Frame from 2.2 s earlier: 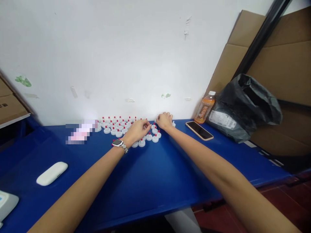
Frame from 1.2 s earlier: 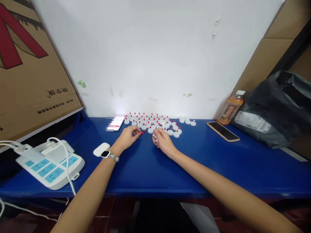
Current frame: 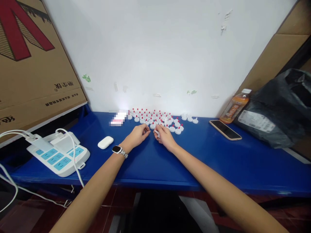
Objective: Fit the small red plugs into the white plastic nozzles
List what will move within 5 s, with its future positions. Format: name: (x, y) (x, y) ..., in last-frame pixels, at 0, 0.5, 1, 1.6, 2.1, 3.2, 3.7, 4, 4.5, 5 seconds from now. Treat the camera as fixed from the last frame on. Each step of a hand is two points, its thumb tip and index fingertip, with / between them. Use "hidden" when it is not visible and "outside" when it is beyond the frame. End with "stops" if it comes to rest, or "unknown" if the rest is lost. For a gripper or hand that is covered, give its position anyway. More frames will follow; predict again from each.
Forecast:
white plastic nozzle: (156, 133) (158, 133) (159, 134) (160, 132) (167, 132) hidden hidden hidden hidden hidden
white plastic nozzle: (195, 121) (195, 121) (195, 121) (195, 121) (195, 121) (193, 120) (169, 129) (148, 132) (153, 133) (153, 133)
small red plug: (149, 131) (154, 130) (158, 131) (161, 127) (168, 128) hidden hidden hidden hidden hidden
left hand: (151, 132)/(150, 132) (156, 129)/(154, 126) (160, 132)/(158, 132) (155, 126)/(153, 125) (155, 126)/(154, 128) (190, 118)/(188, 120) (166, 121)/(164, 125) (144, 126)/(143, 127) (148, 128)/(148, 127) (148, 126)/(148, 127)
right hand: (155, 124)/(155, 131) (156, 124)/(158, 130) (159, 122)/(160, 128) (165, 118)/(165, 122) (184, 115)/(182, 121) (195, 119)/(194, 120) (171, 125)/(171, 127) (146, 130)/(148, 131) (151, 131)/(153, 132) (151, 130)/(153, 133)

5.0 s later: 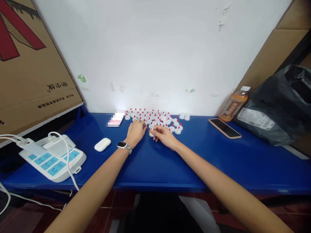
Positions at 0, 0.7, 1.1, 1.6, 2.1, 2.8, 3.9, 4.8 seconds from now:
white plastic nozzle: (152, 133) (160, 133) (160, 132) (161, 132) (160, 131) hidden hidden hidden
white plastic nozzle: (187, 118) (187, 118) (187, 118) (187, 118) (187, 118) (187, 116) (147, 135) (152, 137)
left hand: (146, 127)/(146, 127) (159, 131)/(157, 131) (162, 133)/(160, 134) (159, 131)/(158, 131) (159, 134)/(158, 133) (183, 116)/(184, 117) (144, 130)/(143, 129) (149, 129)/(149, 130)
right hand: (149, 131)/(152, 133) (159, 121)/(159, 130) (160, 121)/(159, 131) (157, 135)/(157, 137) (165, 132)/(163, 129) (188, 117)/(188, 115) (145, 135)/(146, 136) (150, 133)/(150, 138)

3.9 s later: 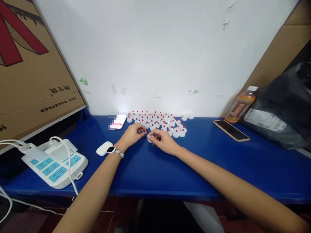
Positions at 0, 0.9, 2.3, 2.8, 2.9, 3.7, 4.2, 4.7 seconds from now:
white plastic nozzle: (150, 138) (155, 141) (163, 136) (161, 136) (159, 135) (162, 138) hidden hidden
small red plug: hidden (148, 131) (161, 132) (159, 132) (157, 131) (163, 134) hidden hidden
left hand: (146, 132)/(146, 132) (151, 132)/(151, 133) (162, 132)/(161, 132) (160, 131)/(159, 131) (159, 130)/(158, 130) (150, 131)/(149, 131) (175, 124)/(175, 126) (182, 117)/(183, 118)
right hand: (148, 138)/(149, 140) (153, 137)/(153, 141) (164, 126)/(162, 136) (161, 128)/(161, 134) (159, 130)/(159, 136) (163, 138)/(163, 138) (190, 122)/(190, 120) (183, 117)/(183, 117)

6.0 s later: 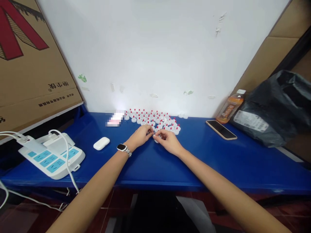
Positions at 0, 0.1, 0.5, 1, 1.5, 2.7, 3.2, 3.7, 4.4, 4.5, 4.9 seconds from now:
white plastic nozzle: (156, 138) (158, 137) (163, 135) (164, 137) (161, 136) hidden hidden hidden hidden hidden hidden
white plastic nozzle: hidden hidden hidden hidden hidden (186, 116) (183, 117) (166, 129) (150, 132) (149, 133) (156, 133)
small red plug: (152, 132) (154, 132) (161, 132) (163, 134) (160, 132) hidden hidden hidden hidden hidden hidden
small red plug: hidden hidden hidden hidden hidden hidden hidden hidden (141, 131) (141, 130) (151, 131)
left hand: (153, 134)/(153, 134) (155, 133)/(154, 133) (162, 133)/(159, 132) (164, 136)/(162, 135) (162, 132)/(159, 132) (179, 116)/(178, 118) (182, 117)/(181, 117) (158, 121)/(157, 123) (142, 131)/(140, 130) (141, 131)/(140, 131) (153, 132)/(149, 130)
right hand: (154, 136)/(155, 138) (156, 133)/(155, 137) (163, 125)/(162, 135) (164, 126)/(164, 131) (162, 126)/(160, 130) (186, 118)/(187, 115) (185, 115)/(184, 116) (166, 126)/(163, 129) (148, 129)/(148, 132) (147, 129)/(147, 132) (157, 123)/(155, 130)

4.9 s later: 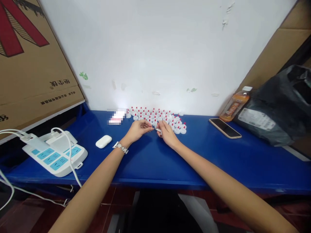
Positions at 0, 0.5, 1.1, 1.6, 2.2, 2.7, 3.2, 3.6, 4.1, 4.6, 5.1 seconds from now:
white plastic nozzle: (181, 114) (181, 114) (181, 114) (181, 114) (181, 114) (179, 113) (171, 115) (150, 133) (156, 134) (160, 131) (162, 134)
small red plug: (154, 129) (160, 131) (157, 126) (155, 127) (160, 125) (160, 125) (160, 125) hidden hidden hidden hidden
small red plug: hidden hidden hidden hidden hidden hidden hidden hidden (147, 128) (157, 130) (160, 133)
left hand: (155, 130)/(151, 128) (161, 132)/(156, 131) (158, 128)/(153, 126) (159, 130)/(157, 129) (175, 113)/(172, 116) (180, 114)/(177, 117) (164, 114)/(162, 118) (144, 127)/(144, 127) (149, 129)/(148, 129) (157, 133)/(159, 130) (161, 133)/(161, 133)
right hand: (159, 121)/(158, 128) (160, 120)/(160, 126) (159, 119)/(158, 125) (169, 115)/(168, 120) (186, 114)/(186, 112) (180, 112)/(180, 112) (173, 115)/(174, 115) (148, 132)/(150, 132) (154, 131)/(154, 132) (161, 123)/(160, 128) (161, 122)/(160, 128)

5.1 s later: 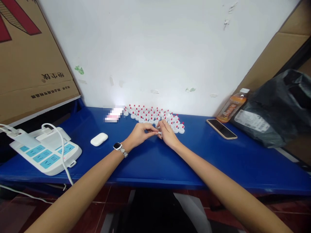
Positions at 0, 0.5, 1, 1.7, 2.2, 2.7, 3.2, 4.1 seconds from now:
white plastic nozzle: (159, 133) (157, 131) (159, 130) (152, 131) hidden hidden hidden hidden
small red plug: (158, 132) (156, 126) (159, 126) (153, 128) hidden hidden hidden hidden
left hand: (159, 132)/(159, 132) (156, 122)/(157, 129) (160, 127)/(157, 127) (158, 133)/(156, 119) (162, 124)/(160, 113) (164, 124)/(161, 111) (164, 136)/(155, 139) (155, 123)/(156, 119)

